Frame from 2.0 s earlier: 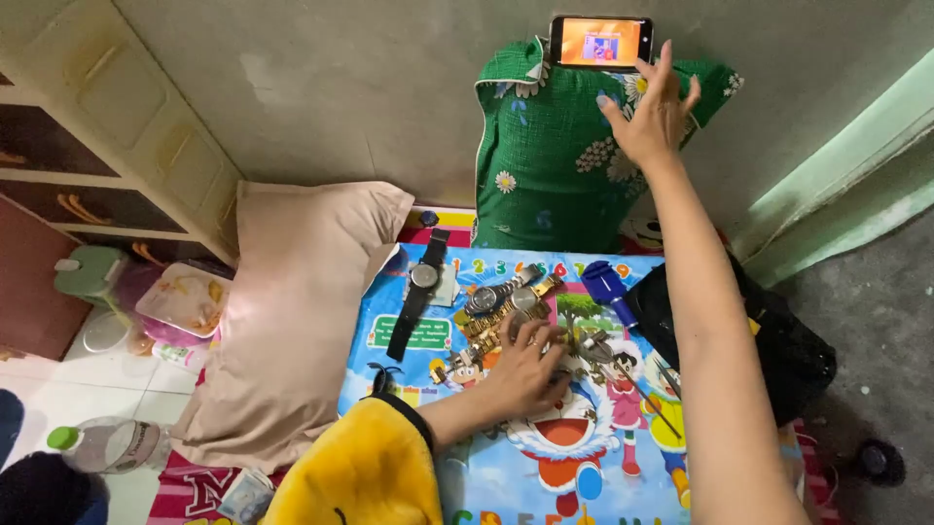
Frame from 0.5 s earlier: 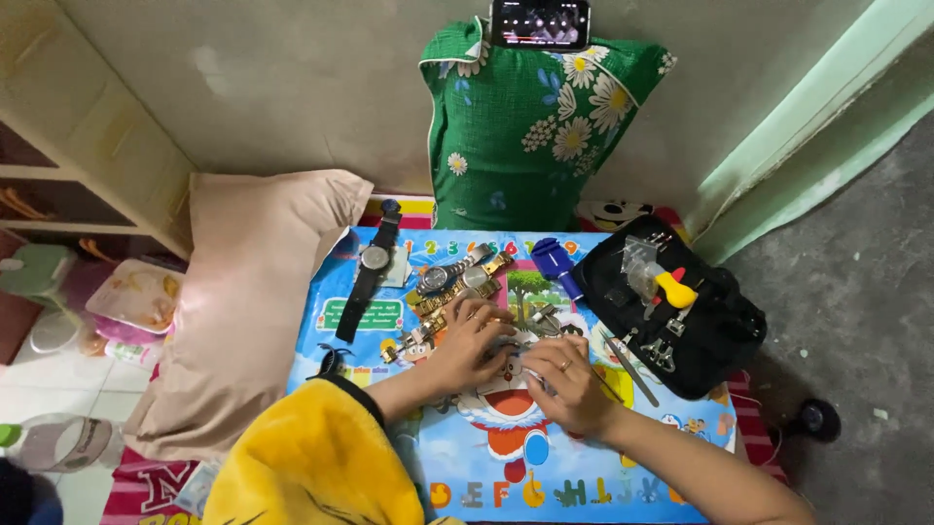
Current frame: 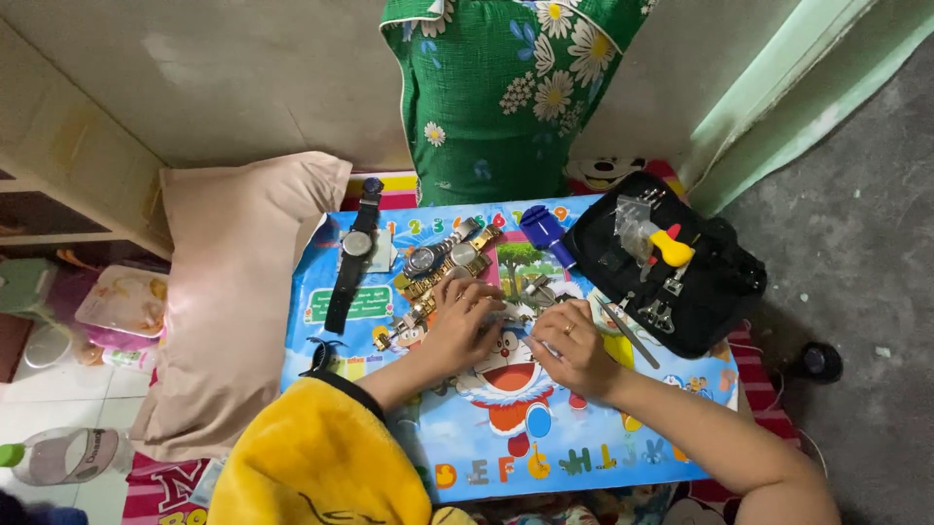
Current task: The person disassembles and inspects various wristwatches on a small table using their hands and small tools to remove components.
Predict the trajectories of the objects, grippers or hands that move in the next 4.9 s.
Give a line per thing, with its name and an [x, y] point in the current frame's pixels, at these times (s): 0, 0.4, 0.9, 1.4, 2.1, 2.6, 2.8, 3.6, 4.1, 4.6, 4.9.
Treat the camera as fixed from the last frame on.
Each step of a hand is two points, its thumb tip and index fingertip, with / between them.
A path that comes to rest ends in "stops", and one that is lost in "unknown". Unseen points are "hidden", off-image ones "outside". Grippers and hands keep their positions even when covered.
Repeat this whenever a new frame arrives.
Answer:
left hand: [501, 325]/[503, 310] [502, 322]/[504, 308] [501, 321]/[504, 307] [503, 321]/[504, 309] [502, 323]/[504, 309] [499, 318]/[498, 311] [499, 316]/[497, 312] [499, 317]/[495, 314] [499, 316]/[497, 313] [495, 307]/[496, 301] [498, 308]/[498, 300]

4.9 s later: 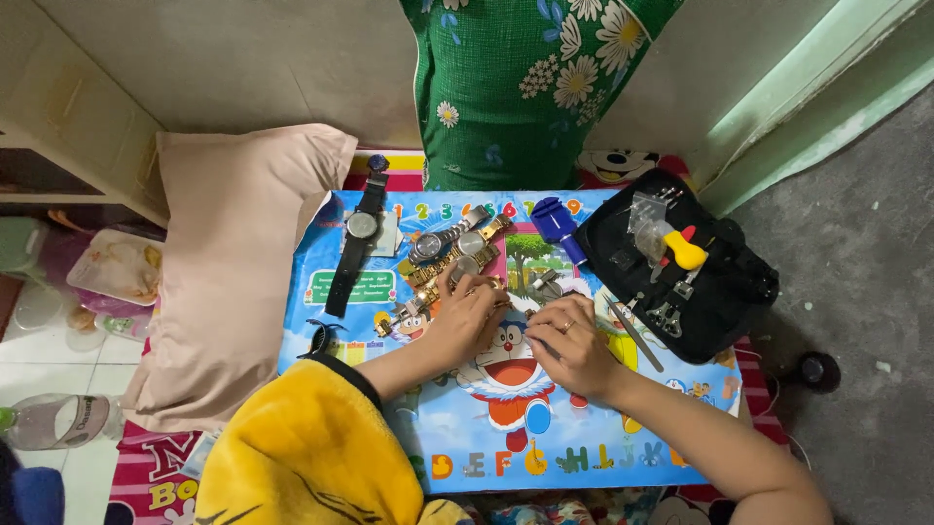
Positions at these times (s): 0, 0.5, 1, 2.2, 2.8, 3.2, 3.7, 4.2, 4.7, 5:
right hand: [527, 336]/[526, 337] [527, 337]/[526, 338] [527, 337]/[526, 337] [530, 334]/[532, 333] [543, 360]/[528, 365] [541, 363]/[533, 366] [537, 361]/[530, 364] [538, 361]/[524, 362] [538, 360]/[523, 360] [539, 351]/[527, 353]

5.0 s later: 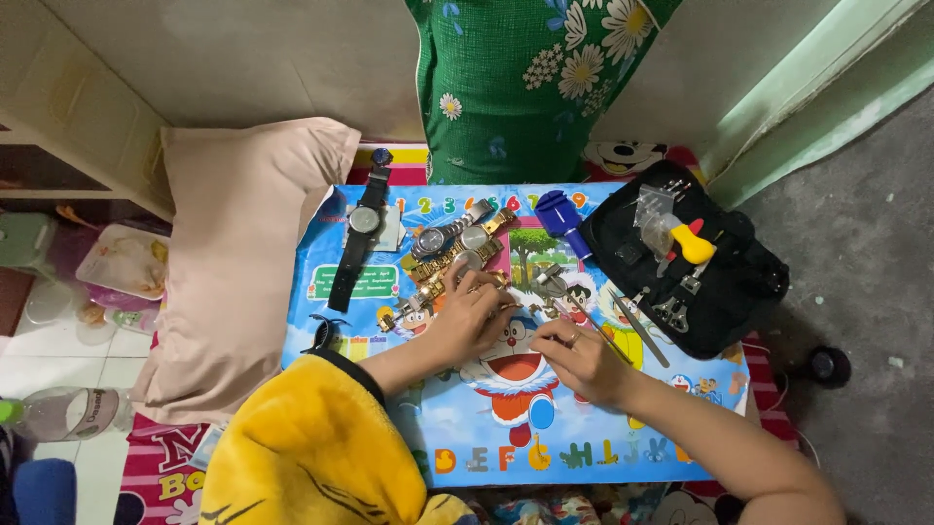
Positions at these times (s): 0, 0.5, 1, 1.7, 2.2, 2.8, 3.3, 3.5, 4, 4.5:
small metal screwdriver: hidden [528, 332] [549, 335] [551, 331] [541, 323] [550, 334] [550, 341] [549, 343] stops
left hand: [514, 308]/[511, 303] [515, 309]/[518, 302] [520, 328]/[523, 319] [525, 325]/[526, 318] [520, 320]/[521, 313] [523, 321]/[522, 318] [525, 330]/[519, 328] [526, 334]/[518, 334] [523, 339]/[518, 335] [524, 341]/[518, 335]
right hand: [543, 346]/[531, 348] [534, 332]/[523, 333] [536, 329]/[533, 327] [536, 323]/[535, 322] [531, 321]/[525, 319] [533, 324]/[536, 326] [530, 330]/[535, 331] [528, 335]/[535, 336] stops

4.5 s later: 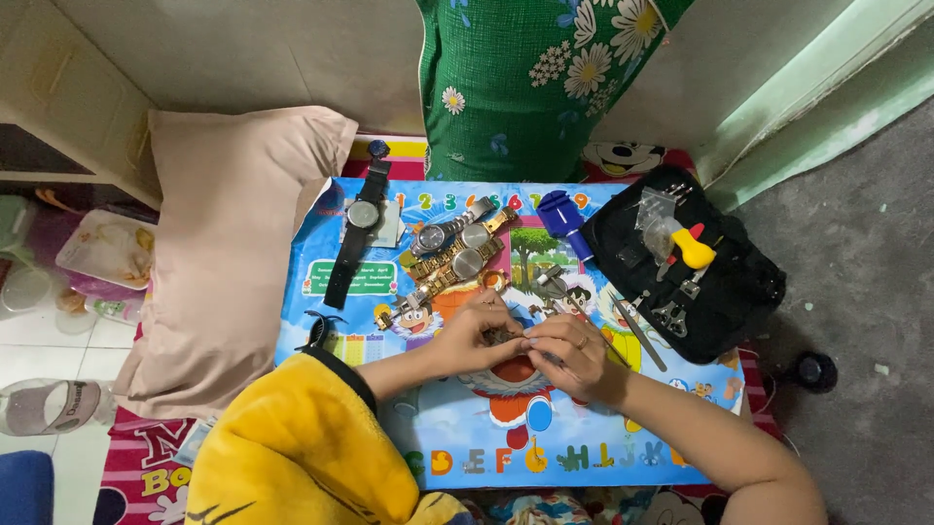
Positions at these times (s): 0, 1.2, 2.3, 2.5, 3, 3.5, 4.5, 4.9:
small watch movement: [498, 335] [498, 335] [498, 336] [498, 335] [498, 336] [500, 335] [508, 316] [507, 313]
small metal screwdriver: [546, 353] [544, 354] [543, 354] [543, 354] [542, 354] [544, 355] [545, 337] [606, 314]
left hand: [524, 345]/[517, 339] [523, 344]/[517, 341] [524, 346]/[519, 339] [524, 344]/[520, 339] [524, 344]/[520, 340] [524, 345]/[519, 340] [515, 314]/[513, 307] [518, 315]/[515, 309]
right hand: [525, 345]/[530, 344] [525, 344]/[529, 345] [524, 344]/[526, 343] [524, 345]/[526, 344] [523, 344]/[526, 345] [525, 343]/[528, 345] [531, 330]/[532, 330] [586, 301]/[589, 297]

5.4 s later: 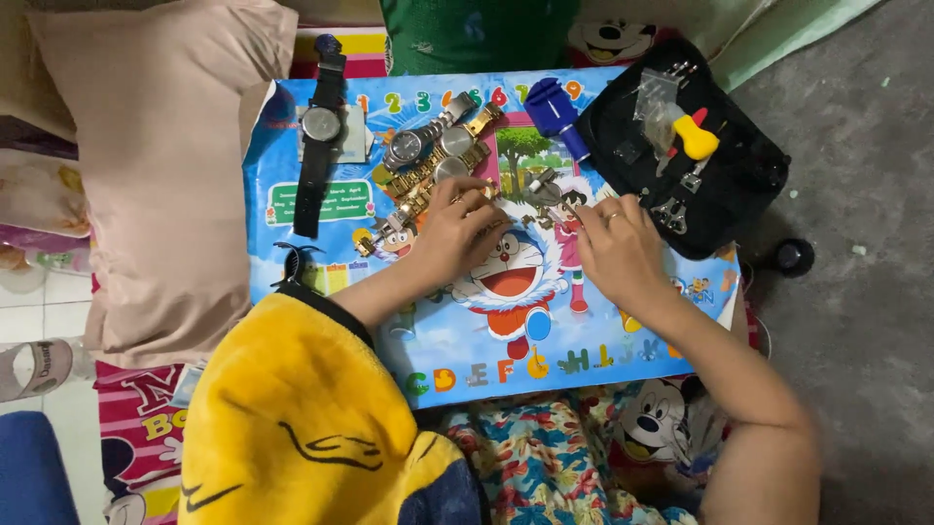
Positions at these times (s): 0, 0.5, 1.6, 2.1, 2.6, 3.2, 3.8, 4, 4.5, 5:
right hand: [579, 223]/[578, 213] [537, 223]/[531, 225] [536, 214]/[523, 219] [531, 222]/[519, 216] [515, 227]/[511, 227] [515, 225]/[508, 224] [519, 226]/[509, 225] [518, 225]/[507, 224] [525, 216]/[516, 213] [528, 215]/[520, 210]

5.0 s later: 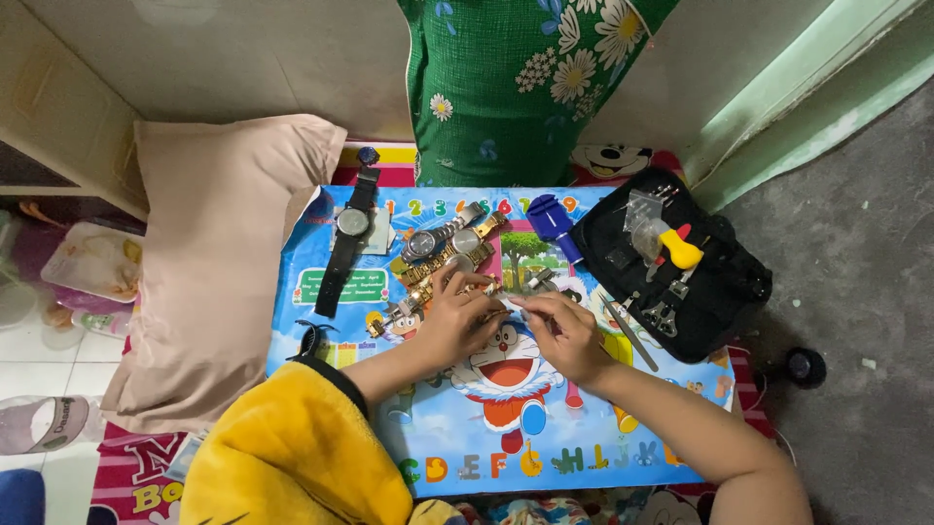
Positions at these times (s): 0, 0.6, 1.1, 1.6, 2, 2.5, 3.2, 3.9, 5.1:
right hand: [528, 308]/[521, 303] [526, 308]/[516, 308] [523, 312]/[512, 314] [516, 322]/[507, 327] [519, 318]/[514, 317] [520, 311]/[516, 311] [516, 315]/[508, 315] [515, 312]/[507, 315] [521, 309]/[514, 308]

